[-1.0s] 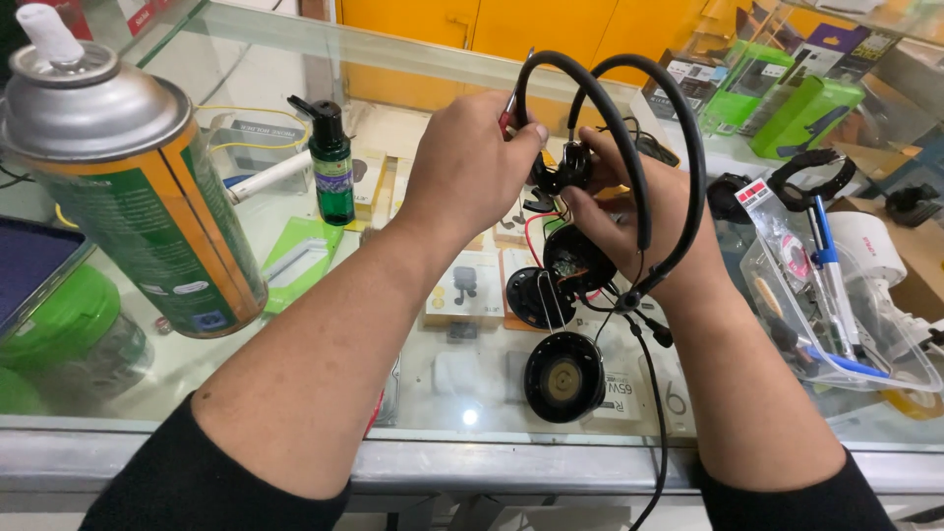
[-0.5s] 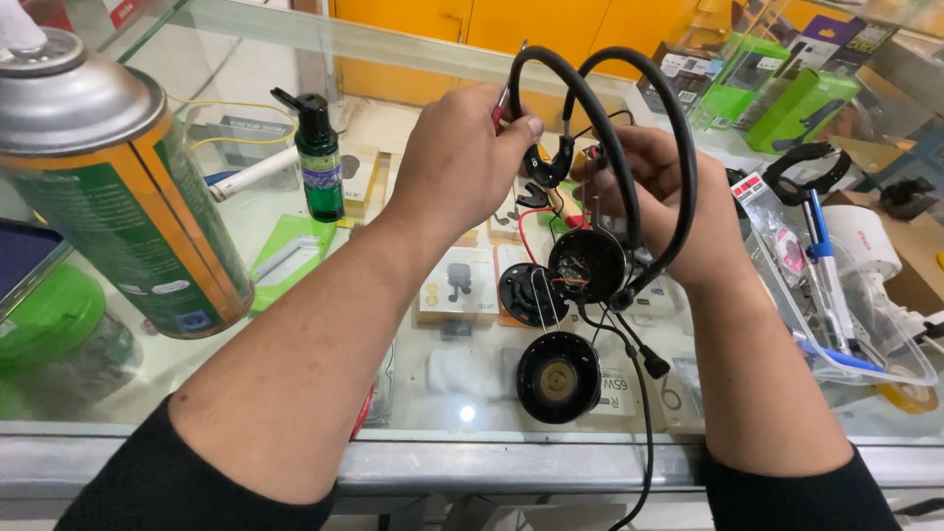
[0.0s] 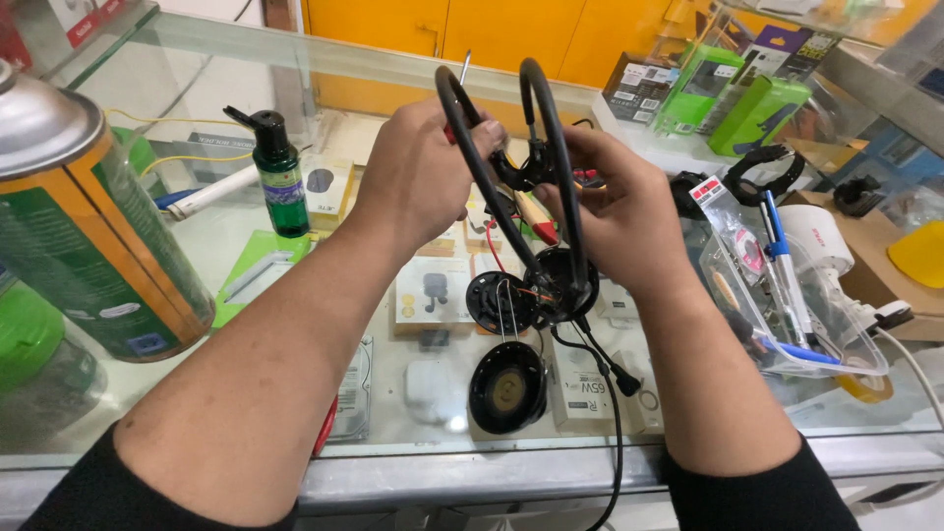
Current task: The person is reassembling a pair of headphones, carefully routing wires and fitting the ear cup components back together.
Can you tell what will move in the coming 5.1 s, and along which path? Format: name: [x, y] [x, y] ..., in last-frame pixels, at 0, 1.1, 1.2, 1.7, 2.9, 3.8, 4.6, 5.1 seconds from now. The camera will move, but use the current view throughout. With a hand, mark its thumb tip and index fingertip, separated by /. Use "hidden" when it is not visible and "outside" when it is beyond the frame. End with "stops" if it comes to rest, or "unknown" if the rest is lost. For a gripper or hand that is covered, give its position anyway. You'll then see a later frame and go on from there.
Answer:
black disassembled headphones: [543, 258] [540, 257] [543, 254] [559, 266] [565, 274] [522, 285] [537, 284] [530, 285]
red-handled screwdriver: [456, 106] [448, 103] [447, 95] [469, 120] [498, 142] [499, 151] [495, 164] [476, 142]
left hand: [500, 122]/[497, 153] [490, 105]/[490, 126] [496, 106]/[492, 121] [514, 114]/[520, 129] [549, 154]/[547, 170] [562, 171]/[552, 176] [546, 190]/[549, 180] [510, 169]/[511, 170]
right hand: [539, 192]/[552, 136] [528, 169]/[549, 113] [543, 159]/[559, 99] [565, 141]/[575, 125] [568, 152]/[560, 170] [568, 179]/[558, 158] [548, 198]/[545, 215] [566, 186]/[572, 206]

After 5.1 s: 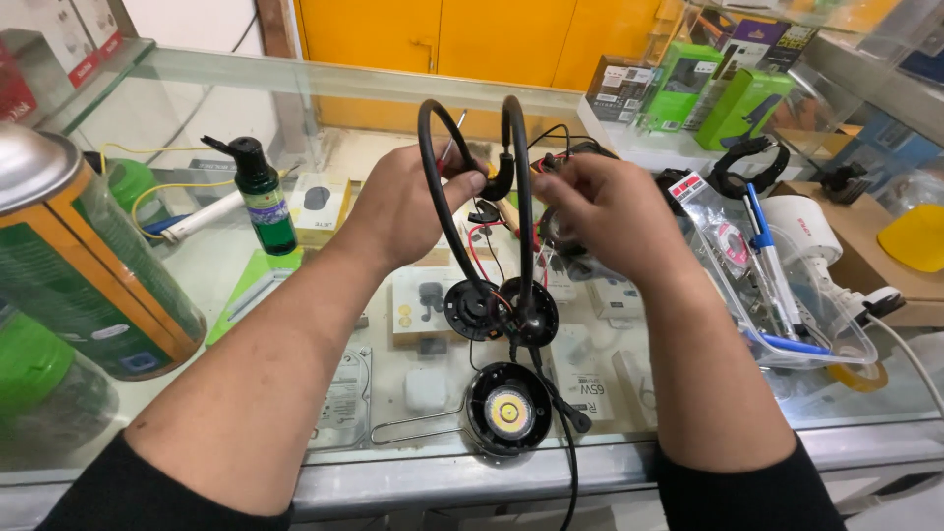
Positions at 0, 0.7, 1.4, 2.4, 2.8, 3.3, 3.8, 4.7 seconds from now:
black disassembled headphones: [509, 288] [497, 262] [475, 252] [520, 274] [502, 275] [498, 275] [494, 265] [504, 258]
red-handled screwdriver: [447, 152] [424, 139] [426, 129] [460, 160] [447, 159] [442, 158] [435, 151] [425, 139]
left hand: [480, 176]/[484, 177] [473, 152]/[471, 174] [466, 130]/[471, 154] [486, 156]/[476, 191] [474, 171]/[470, 196] [468, 166]/[466, 196] [461, 155]/[459, 193] [450, 136]/[431, 181]
right hand: [537, 190]/[546, 208] [520, 204]/[524, 218] [520, 167]/[500, 164] [501, 177]/[507, 176] [544, 187]/[542, 173] [551, 246]/[549, 239] [516, 246]/[535, 243] [569, 157]/[556, 161]

